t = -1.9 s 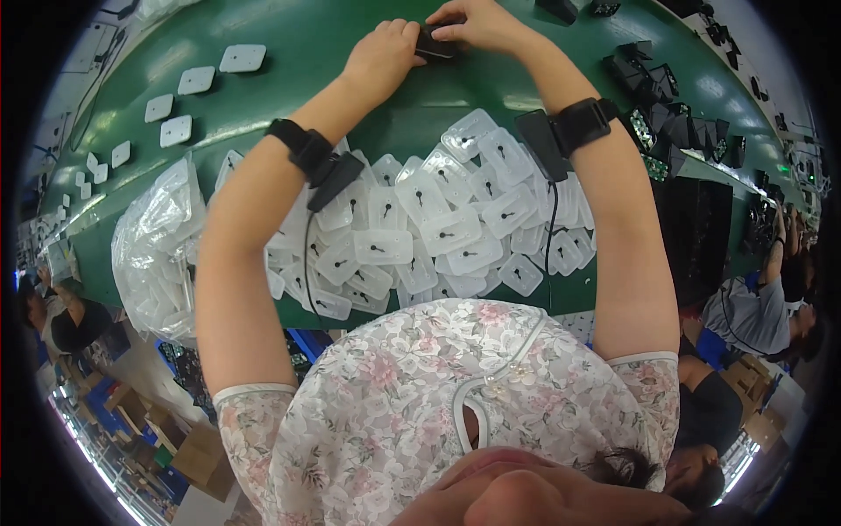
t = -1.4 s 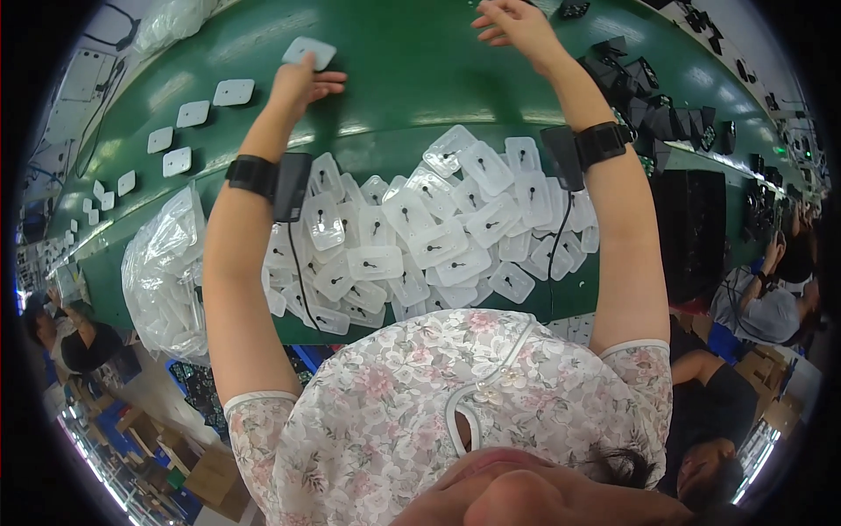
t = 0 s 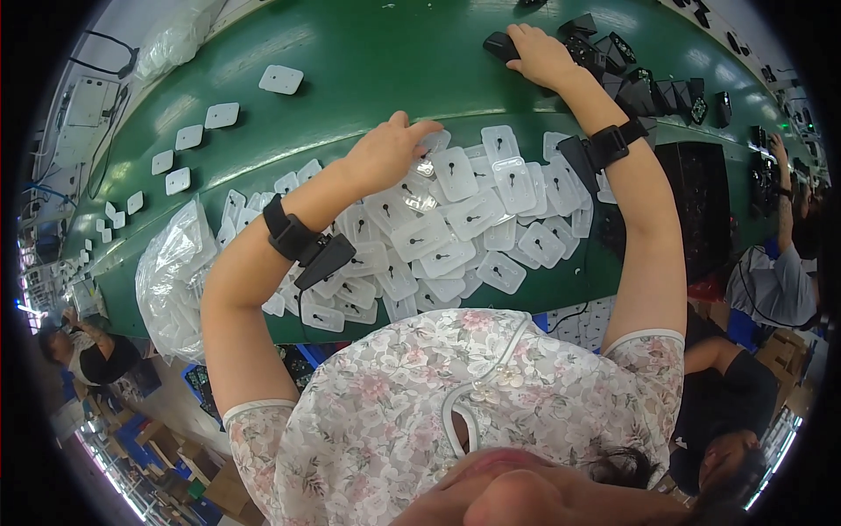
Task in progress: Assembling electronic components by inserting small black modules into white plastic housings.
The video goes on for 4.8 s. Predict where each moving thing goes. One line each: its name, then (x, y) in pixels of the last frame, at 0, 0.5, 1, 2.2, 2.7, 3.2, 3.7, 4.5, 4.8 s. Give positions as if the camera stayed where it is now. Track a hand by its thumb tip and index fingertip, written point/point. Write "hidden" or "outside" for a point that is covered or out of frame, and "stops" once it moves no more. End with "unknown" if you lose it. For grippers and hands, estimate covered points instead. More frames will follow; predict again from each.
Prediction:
translucent white plastic cover: (431, 142) (383, 132) (393, 100) hidden (371, 64) (337, 62) (323, 61) stops
black electronic module: (502, 46) (504, 48) (464, 47) (402, 92) (374, 64) hidden hidden hidden hidden
translucent white plastic cover: (455, 174) (455, 174) (455, 174) (455, 174) (455, 174) (455, 174) (455, 174) (419, 88) (411, 101)
black electronic module: hidden hidden (543, 69) (543, 69) (543, 69) (543, 69) (515, 56) (496, 55) (495, 57)
left hand: (424, 157)/(433, 128) (372, 125)/(394, 101) (389, 118)/(403, 88) (402, 120)/(386, 91) (382, 73)/(367, 74) (339, 62)/(352, 77) (402, 141)/(438, 116) (419, 107)/(410, 71) (395, 94)/(434, 84)
right hand: (512, 63)/(512, 33) (511, 61)/(513, 34) (471, 55)/(476, 35) (410, 94)/(398, 82) (389, 47)/(393, 41) (455, 114)/(471, 95) (515, 70)/(511, 45) (506, 65)/(502, 42) (503, 64)/(500, 44)

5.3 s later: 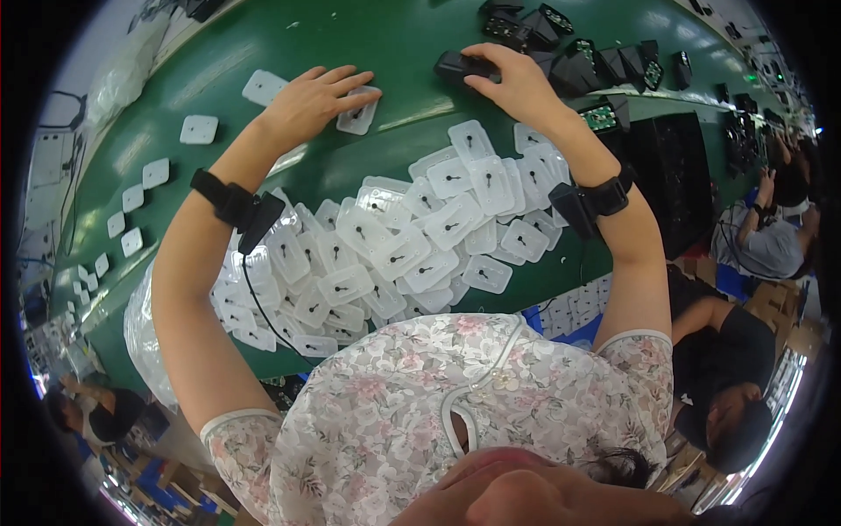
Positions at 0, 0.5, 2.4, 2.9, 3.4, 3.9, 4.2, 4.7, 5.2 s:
translucent white plastic cover: (357, 112) (361, 117) (384, 92) (225, 143) (206, 162) stops
black electronic module: (464, 70) (525, 22) (377, 86) hidden hidden hidden hidden hidden hidden
translucent white plastic cover: hidden hidden (471, 140) (471, 140) (471, 140) (463, 141) (463, 135) (413, 95) (360, 102)
black electronic module: hidden hidden outside outside (424, 13) (425, 41) (432, 57) (448, 60) (379, 86)
left hand: (333, 101)/(376, 87) (341, 113)/(365, 89) (368, 95)/(356, 89) (227, 147)/(243, 149) (225, 154)/(233, 171) (467, 140)/(430, 130) (469, 143)/(441, 110) (409, 112)/(398, 70) (342, 113)/(352, 69)
right hand: (474, 76)/(469, 49) (540, 34)/(537, 15) (379, 66)/(371, 56) (438, 13)/(436, 11) outside (426, 54)/(409, 28) (427, 56)/(412, 44) (457, 64)/(446, 43) (405, 87)/(386, 64)

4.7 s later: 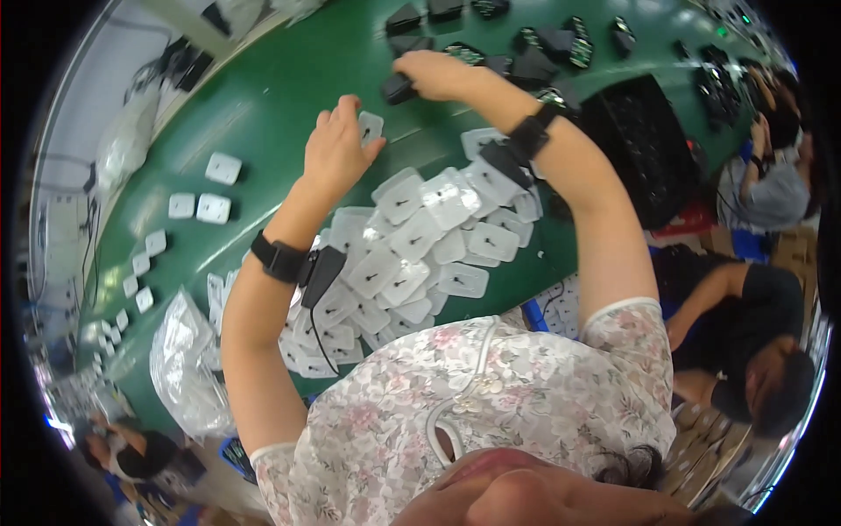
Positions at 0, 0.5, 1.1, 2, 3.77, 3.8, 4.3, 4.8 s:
translucent white plastic cover: (369, 128) (318, 144) (287, 135) (254, 127) (205, 167) stops
black electronic module: (398, 88) (332, 127) (320, 141) hidden hidden hidden hidden hidden
translucent white plastic cover: hidden (404, 194) (404, 194) (404, 194) (314, 155) (307, 154) (305, 165) (322, 150)
black electronic module: hidden (410, 45) (410, 45) hidden (371, 89) (371, 90) (371, 93) (330, 131)
left hand: (374, 143)/(355, 107) (316, 155)/(314, 115) (303, 174)/(320, 133) (264, 122)/(274, 127) (334, 165)/(312, 139) (321, 162)/(298, 140) (284, 166)/(316, 135) (312, 153)/(309, 126)
right hand: (415, 89)/(401, 72) (365, 121)/(344, 104) (348, 136)/(330, 122) (345, 47)/(345, 49) (384, 93)/(383, 71) (382, 94)/(381, 72) (381, 96)/(379, 75) (348, 130)/(330, 112)

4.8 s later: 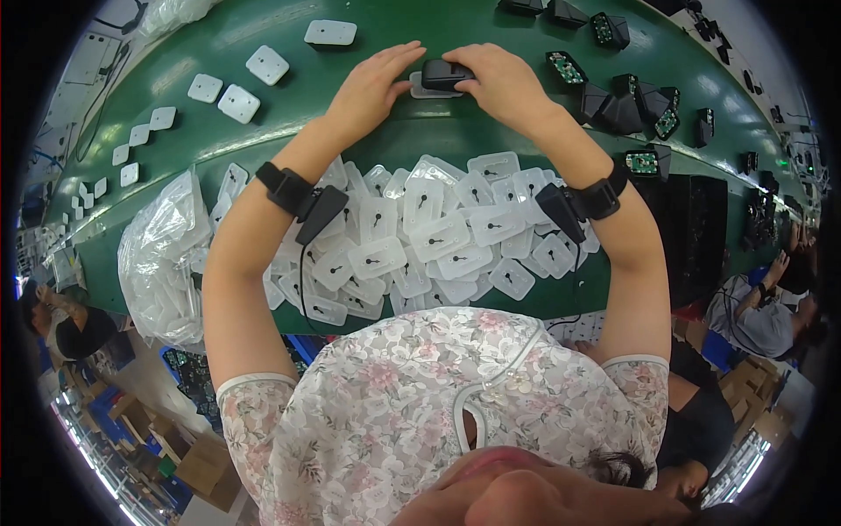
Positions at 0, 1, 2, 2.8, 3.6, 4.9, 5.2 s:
translucent white plastic cover: (431, 88) (445, 84) (325, 77) (284, 84) stops
translucent white plastic cover: (493, 167) (493, 167) (493, 167) (509, 163) (454, 101) hidden hidden
black electronic module: (519, 5) hidden (485, 2) (471, 38) (500, 40) (439, 86) (437, 82)
left hand: (409, 84)/(422, 56) (422, 89)/(419, 66) (318, 81)/(331, 91) (494, 158)/(494, 142) (446, 98)/(450, 67) (390, 96)/(429, 71) (410, 96)/(431, 67)
right hand: (460, 82)/(451, 55) (437, 70)/(430, 50) (489, 0)/outside (479, 50)/(488, 30) (512, 52)/(509, 26) (455, 98)/(445, 74) (450, 89)/(440, 65)

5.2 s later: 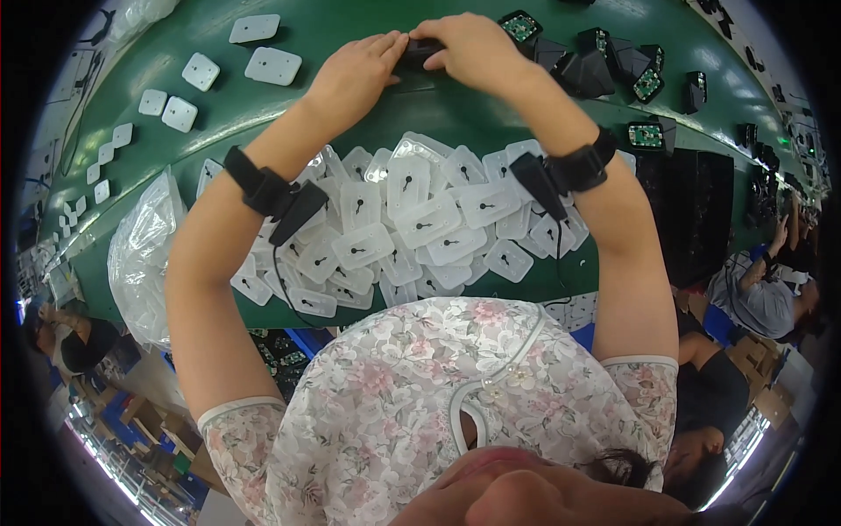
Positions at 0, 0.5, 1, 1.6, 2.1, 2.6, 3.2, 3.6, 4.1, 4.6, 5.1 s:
translucent white plastic cover: hidden (366, 7) (339, 12) (314, 25) stops
translucent white plastic cover: hidden hidden hidden hidden (495, 140) (408, 102) (418, 110) (419, 119) (419, 124) (426, 118) (432, 113)
black electronic module: (518, 29) (518, 29) (477, 21) (485, 40) (468, 41) (472, 39) (431, 86) (410, 115) (405, 117) (413, 113) (431, 98)
left hand: (393, 69)/(413, 37) (369, 7)/(362, 21) (349, 12)/(352, 30) (499, 138)/(492, 121) (500, 137)/(491, 125) (425, 80)/(428, 77) (395, 119)/(399, 90) (347, 128)/(400, 88) (359, 135)/(404, 98) (348, 135)/(404, 102) (404, 121)/(402, 87)
right hand: (435, 59)/(424, 35) (481, 18)/outside (453, 29)/(456, 8) (478, 43)/(477, 23) (482, 41)/(476, 22) (491, 42)/(481, 18) (452, 86)/(444, 57) (434, 108)/(420, 84) (437, 112)/(419, 88) (440, 117)/(424, 91) (430, 88)/(421, 69)

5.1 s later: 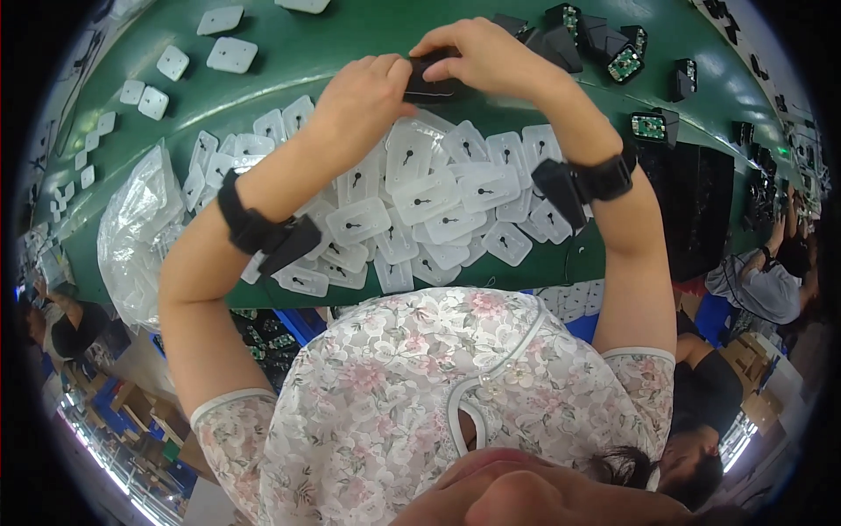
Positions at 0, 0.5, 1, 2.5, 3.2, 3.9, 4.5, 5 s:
translucent white plastic cover: (431, 95) (358, 44) (318, 39) (282, 50) stops
translucent white plastic cover: hidden hidden hidden hidden hidden (464, 40) (441, 34) hidden
black electronic module: hidden (555, 22) (561, 19) (602, 57) (584, 48) (570, 48) (463, 17) (448, 22)
left hand: (401, 104)/(400, 68) (362, 45)/(345, 32) (320, 35)/(324, 46) (509, 126)/(517, 112) (534, 107)/(545, 85) (444, 33)/(470, 24) (407, 27)/outside (387, 34)/(433, 10)
right hand: (429, 69)/(420, 50) (439, 38)/(438, 10) (556, 44)/(547, 23) (593, 78)/(584, 48) (564, 54)/(573, 25) (572, 60)/(576, 36) (473, 30)/(465, 4) (460, 33)/(452, 11)

